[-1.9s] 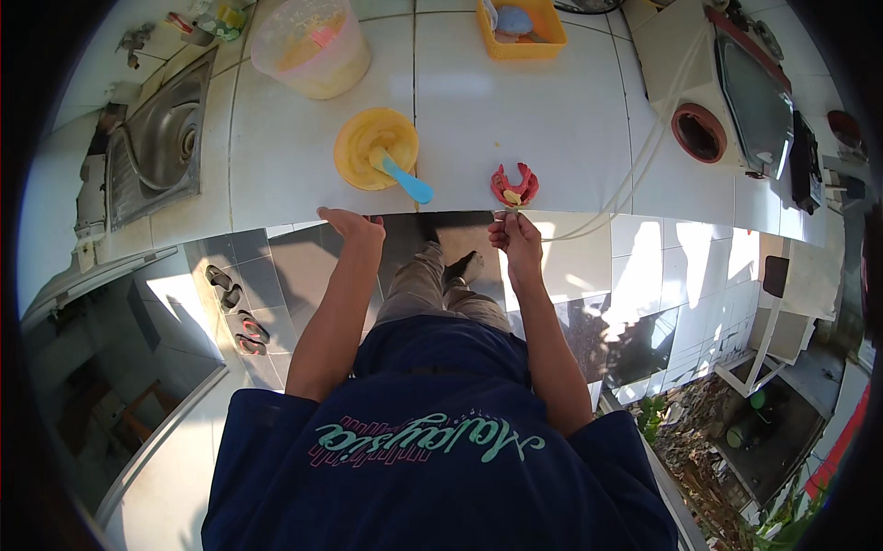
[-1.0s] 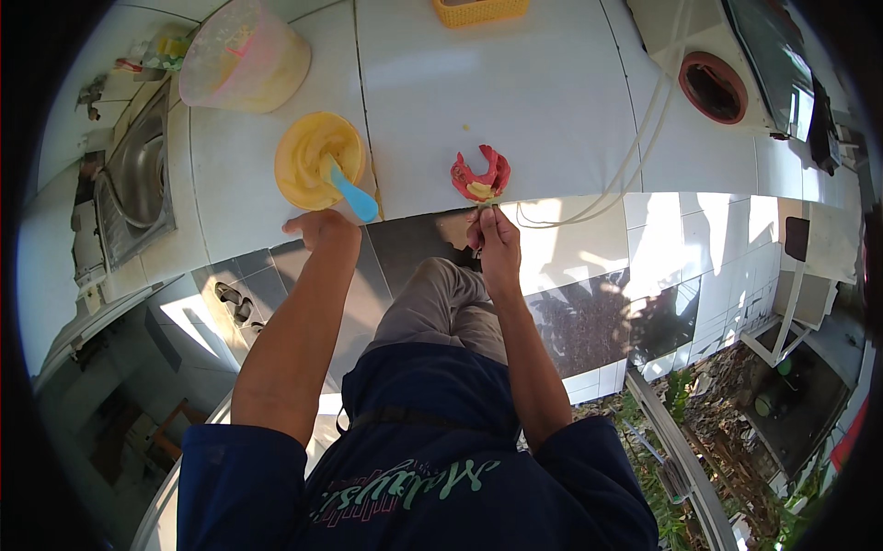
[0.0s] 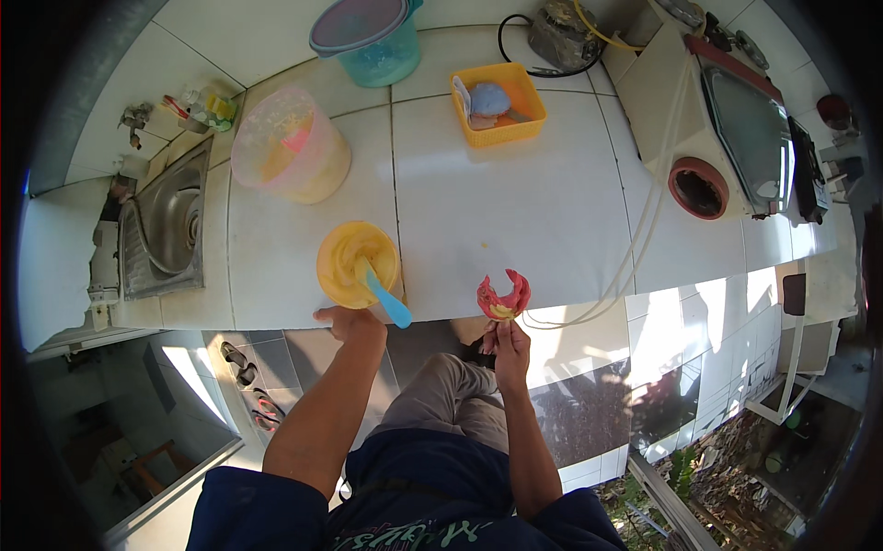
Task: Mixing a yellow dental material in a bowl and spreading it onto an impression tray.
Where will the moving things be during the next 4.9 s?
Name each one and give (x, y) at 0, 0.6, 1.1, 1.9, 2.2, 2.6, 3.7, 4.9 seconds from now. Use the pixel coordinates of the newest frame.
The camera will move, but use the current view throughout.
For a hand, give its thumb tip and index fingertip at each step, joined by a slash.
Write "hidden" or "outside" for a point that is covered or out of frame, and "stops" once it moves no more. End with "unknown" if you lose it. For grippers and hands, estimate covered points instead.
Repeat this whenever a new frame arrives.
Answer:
red dental impression tray: (504, 300) (498, 294) (496, 300) (506, 291) (510, 286) (514, 286) (525, 294) (506, 292)
left hand: (313, 305)/(346, 300) (315, 304)/(341, 298) (315, 308)/(347, 297) (315, 305)/(347, 305) (314, 303)/(341, 307) (322, 321)/(342, 309) (315, 309)/(346, 307) (315, 307)/(345, 307)
right hand: (504, 317)/(486, 328) (507, 320)/(494, 338) (511, 322)/(499, 339) (515, 314)/(499, 329) (518, 309)/(500, 323) (517, 311)/(499, 316) (527, 320)/(525, 307) (511, 315)/(496, 332)

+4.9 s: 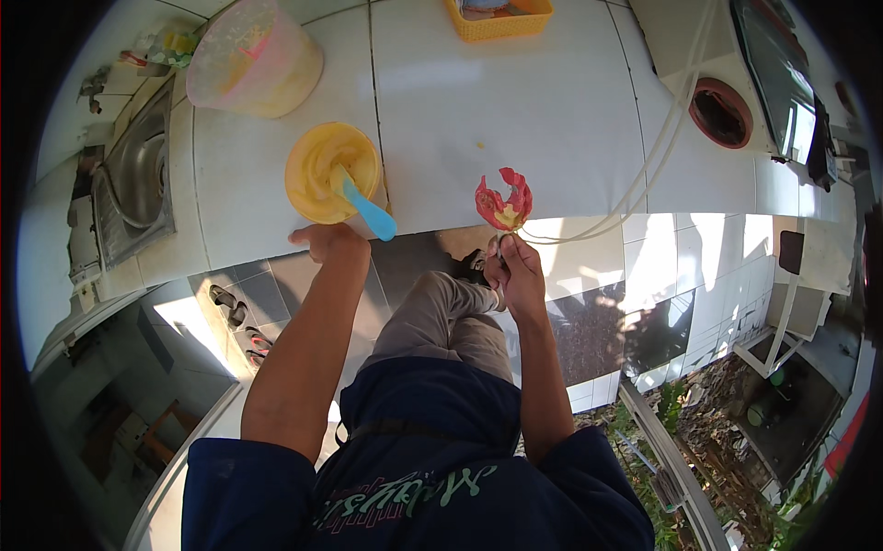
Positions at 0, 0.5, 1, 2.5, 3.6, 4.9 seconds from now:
yellow mixing bowl: (333, 172) (333, 172) (333, 172) (359, 157) (406, 172) (429, 166)
blue spatula: (363, 205) (363, 205) (363, 205) (403, 203) (478, 233) (516, 215)
left hand: (291, 234)/(326, 230) (291, 240)/(324, 231) (292, 234)/(327, 233) (304, 161)/(356, 135) (344, 170)/(393, 137) (354, 151)/(401, 127)
right hand: (510, 231)/(493, 250) (501, 234)/(488, 253) (513, 233)/(494, 243) (405, 211)/(406, 198) (507, 252)/(494, 231) (563, 214)/(529, 204)

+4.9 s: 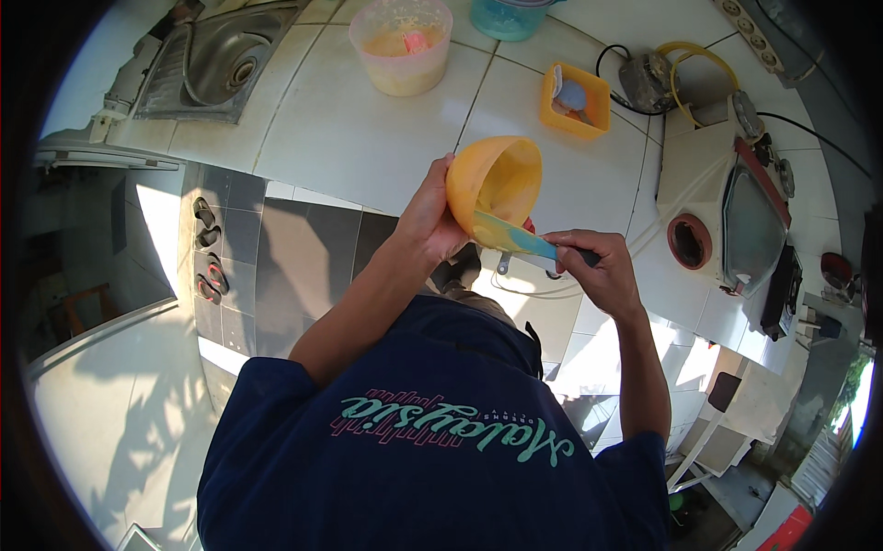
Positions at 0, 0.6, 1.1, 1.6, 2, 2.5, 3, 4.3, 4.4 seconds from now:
red dental impression tray: (528, 227) (528, 227) (528, 227) (528, 227) (528, 227) (528, 227) (513, 237) stops
yellow mixing bowl: (494, 189) (372, 220) (377, 230) (382, 240) (423, 232) (432, 165) (423, 159) stops
blue spatula: (530, 244) (547, 244) (538, 244) (539, 248) (505, 256) (457, 199) (458, 170) stops
left hand: (456, 154)/(489, 156) (339, 214)/(364, 196) unknown
right hand: (562, 251)/(544, 238) (566, 255)/(561, 244) (559, 256)/(553, 245) (558, 258)/(550, 247) (530, 268)/(525, 247) (546, 261)/(542, 265) (510, 259)/(500, 260) stops

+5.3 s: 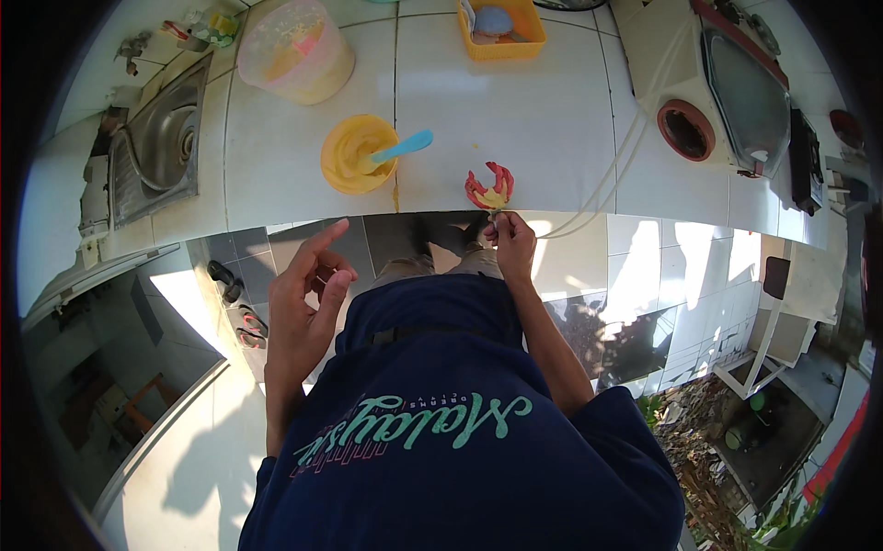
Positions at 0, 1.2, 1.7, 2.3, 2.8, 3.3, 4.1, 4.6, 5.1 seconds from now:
yellow mixing bowl: (360, 154) (360, 154) (360, 154) (375, 140) (388, 167) (390, 170) (442, 169) (379, 181) (365, 203)
blue spatula: (395, 152) (395, 152) (395, 152) (389, 148) (403, 188) (440, 210) (480, 209) (535, 206) (519, 204)
left hand: (352, 273)/(342, 224) (362, 270)/(362, 238) (348, 228)/(378, 226) (352, 137)/(390, 127) (350, 155)/(395, 143) (349, 160)/(387, 144) (398, 146)/(434, 135) (341, 174)/(368, 152) (332, 197)/(356, 176)

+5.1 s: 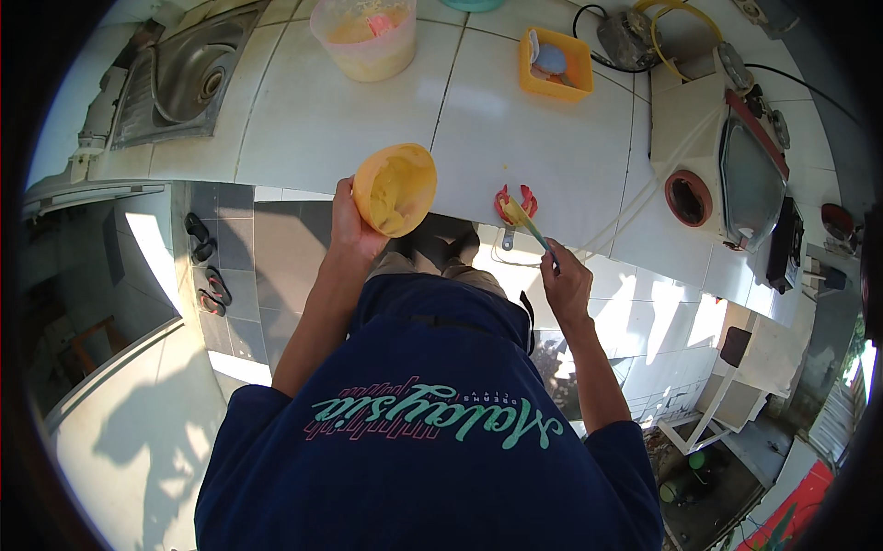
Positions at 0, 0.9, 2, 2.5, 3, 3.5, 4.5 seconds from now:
yellow mixing bowl: (395, 190) (416, 196) (466, 189) (448, 190) (392, 167) (404, 167) (430, 167)
blue spatula: (531, 229) (468, 227) (500, 251) (501, 264) (530, 254) (523, 251) (426, 210)
left hand: (358, 177)/(387, 163) (382, 172)/(417, 162) (428, 149)/(466, 151) (423, 153)/(448, 156) (364, 143)/(391, 140) unknown
right hand: (548, 254)/(549, 239) (511, 251)/(501, 230) (532, 284)/(525, 263) (522, 293)/(513, 280) (523, 274)/(531, 262) (514, 269)/(529, 256) (530, 253)/(530, 254)

